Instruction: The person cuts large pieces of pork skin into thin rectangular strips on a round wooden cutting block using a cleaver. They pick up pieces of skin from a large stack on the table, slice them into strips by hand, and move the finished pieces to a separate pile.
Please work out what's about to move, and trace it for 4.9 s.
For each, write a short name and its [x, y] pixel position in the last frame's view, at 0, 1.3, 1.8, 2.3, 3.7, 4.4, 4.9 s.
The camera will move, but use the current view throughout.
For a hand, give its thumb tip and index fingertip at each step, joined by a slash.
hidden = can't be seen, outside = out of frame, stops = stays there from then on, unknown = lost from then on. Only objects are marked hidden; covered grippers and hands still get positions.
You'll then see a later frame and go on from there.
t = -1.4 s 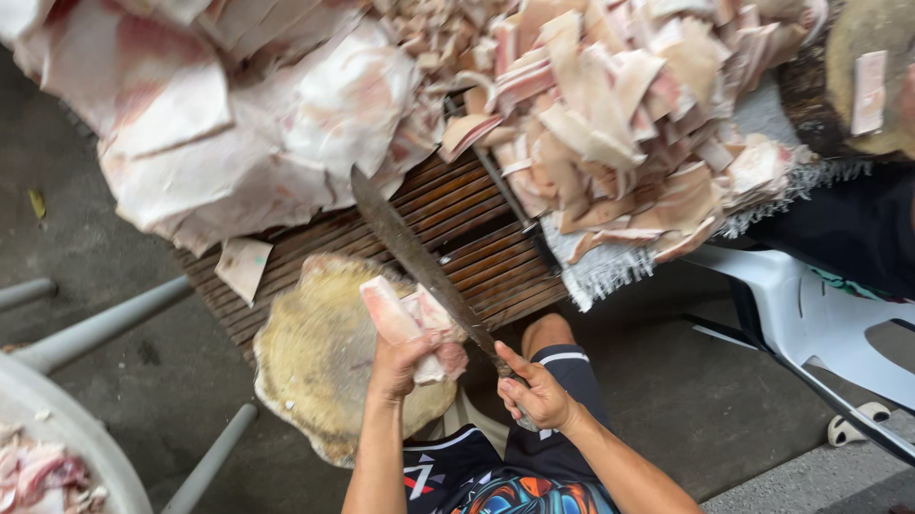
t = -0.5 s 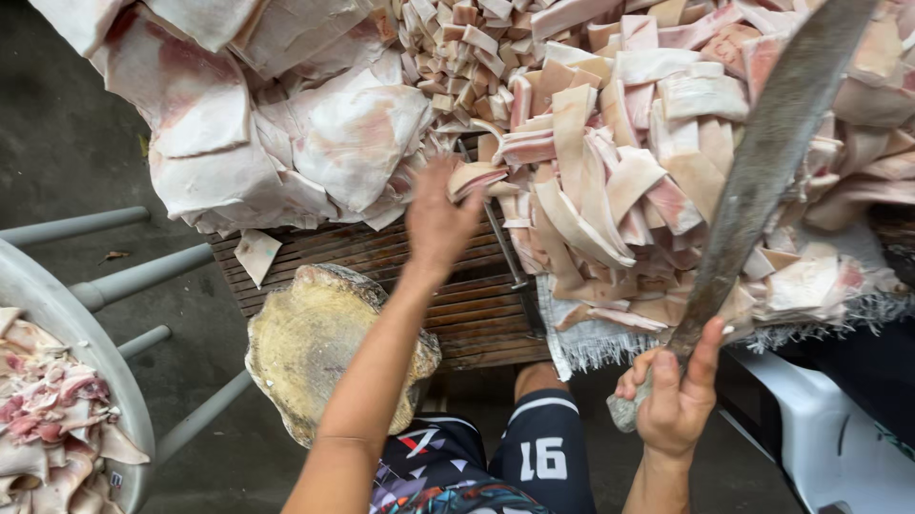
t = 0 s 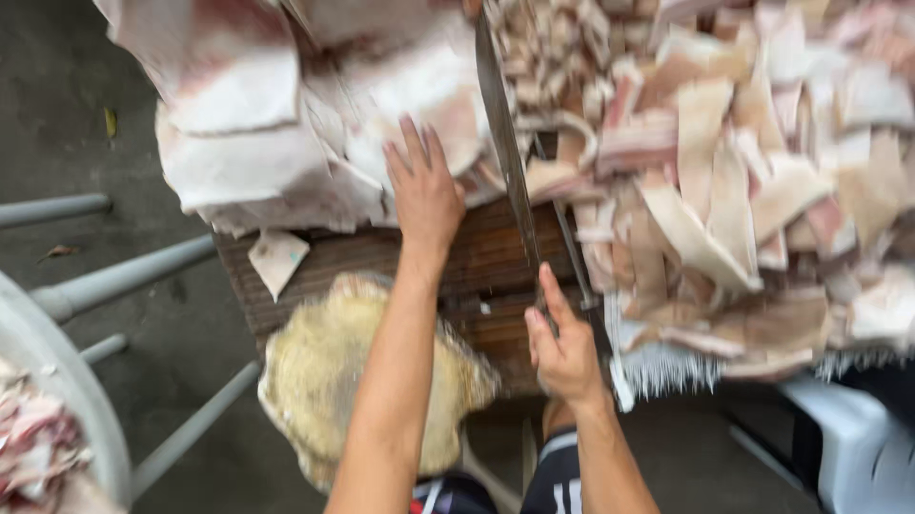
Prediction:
long steel cleaver: [518, 200] [557, 292] [458, 391] [428, 447] [432, 465] [429, 459] [432, 451]
squarish white pork skin piece: [422, 107] [505, 311] [515, 335] stops
left hand: [447, 186]/[426, 126] [508, 368]/[525, 331] [408, 438]/[409, 421] [386, 453]/[377, 437] [391, 430]/[377, 412] [392, 427]/[379, 410] [389, 433]/[378, 418]
right hand: [532, 311]/[545, 262] [551, 398]/[573, 353] [486, 489]/[494, 434] outside/[463, 474] outside/[463, 473] outside/[464, 469] [463, 512]/[468, 462]

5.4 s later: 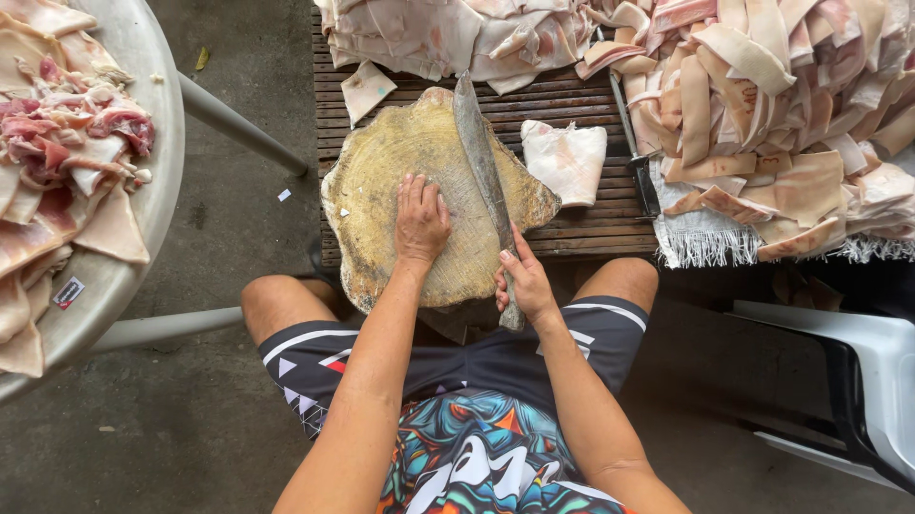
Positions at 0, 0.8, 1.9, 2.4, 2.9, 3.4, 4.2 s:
long steel cleaver: [489, 193] [484, 188] [511, 145] [556, 69] [581, 74] [603, 76] [539, 12]
small pink-patched pork skin piece: hidden hidden outside outside outside [521, 139] [534, 149]
long pale pork skin sheet: hidden hidden hidden hidden hidden [496, 5] [496, 25]
left hand: [440, 198]/[435, 184] [438, 191]/[429, 178] [465, 159]/[463, 151] [495, 27]/[483, 14] outside/[510, 0] [528, 131]/[518, 129] [511, 23]/[486, 2]
right hand: [504, 254]/[510, 220] [503, 243]/[505, 213] [518, 232]/[531, 195] [546, 148]/[566, 115] [565, 145]/[586, 115] [580, 156]/[604, 124] [526, 66]/[547, 41]

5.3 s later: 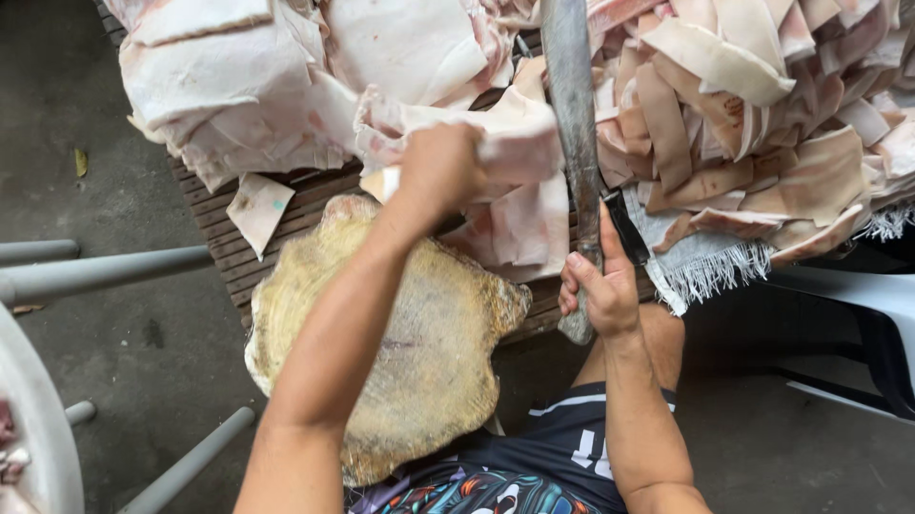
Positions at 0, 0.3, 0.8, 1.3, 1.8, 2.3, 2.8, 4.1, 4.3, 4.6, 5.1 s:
long steel cleaver: [576, 143] [595, 157] [580, 147] [565, 143] [629, 148] [596, 151] [604, 150] [474, 326] [467, 313] [464, 320] [464, 306]
long pale pork skin sheet: [493, 146] [473, 270] [554, 290] stops
bunch of pork skin sheets: [393, 128] [449, 152] [449, 152] [455, 122] [485, 213] [521, 190] [505, 194] stops
triangular pork skin piece with red spots: hidden hidden hidden hidden hidden [545, 222] [540, 220] [417, 356] [406, 393] [404, 434] [329, 487]
left hand: [473, 176]/[470, 162] [529, 304]/[535, 292] [475, 152]/[447, 109] [428, 149]/[418, 121] [473, 227]/[484, 180] [538, 257]/[492, 190] [528, 248]/[508, 235] [384, 331]/[347, 294] [390, 350]/[386, 330] [368, 436]/[379, 415] [381, 511]/outside
right hand: [574, 262]/[597, 203] [587, 279]/[614, 216] [582, 276]/[604, 217] [571, 269]/[588, 210] [609, 275]/[641, 212] [588, 269]/[610, 209] [592, 267]/[614, 206] [504, 412]/[505, 355] [497, 401]/[498, 353] [500, 421]/[500, 364] [497, 408]/[501, 360]

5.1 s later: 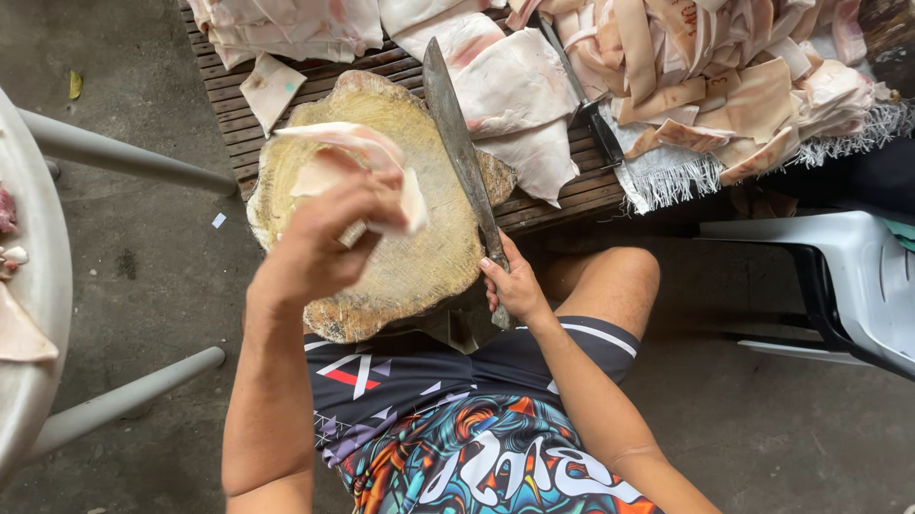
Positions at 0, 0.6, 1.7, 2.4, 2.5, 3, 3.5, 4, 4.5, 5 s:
long steel cleaver: [460, 164] [459, 150] [437, 164] [536, 170] [426, 157] [436, 203] [424, 213] [473, 187] [407, 206] [378, 226]
triangular pork skin piece with red spots: [350, 171] [401, 208] [372, 225] [380, 236] [381, 232] [371, 235] [372, 232] [361, 228] [356, 228] [358, 235]
left hand: [385, 232]/[398, 229] [458, 267]/[443, 232] [343, 247]/[331, 229] [338, 252]/[325, 231] [337, 251]/[326, 230] [334, 248]/[320, 228] [334, 247]/[323, 226] [334, 246]/[316, 224] [329, 243]/[310, 220] [327, 243]/[320, 229]
right hand: [482, 263]/[489, 225] [482, 257]/[485, 225] [480, 278]/[485, 232] [524, 333]/[546, 307] [487, 312]/[489, 281] [483, 292]/[480, 250] [482, 310]/[477, 270] [510, 346]/[527, 322] [478, 300]/[468, 262] [450, 325]/[438, 288]

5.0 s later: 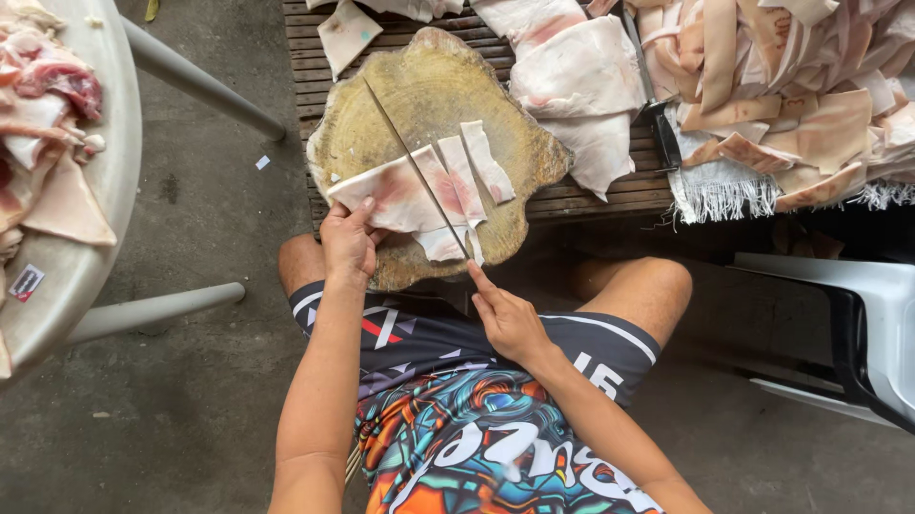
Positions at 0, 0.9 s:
long steel cleaver: [426, 186] [445, 184]
triangular pork skin piece with red spots: [400, 196] [382, 193]
right hand: [475, 297]/[472, 257] [505, 286]/[501, 249]

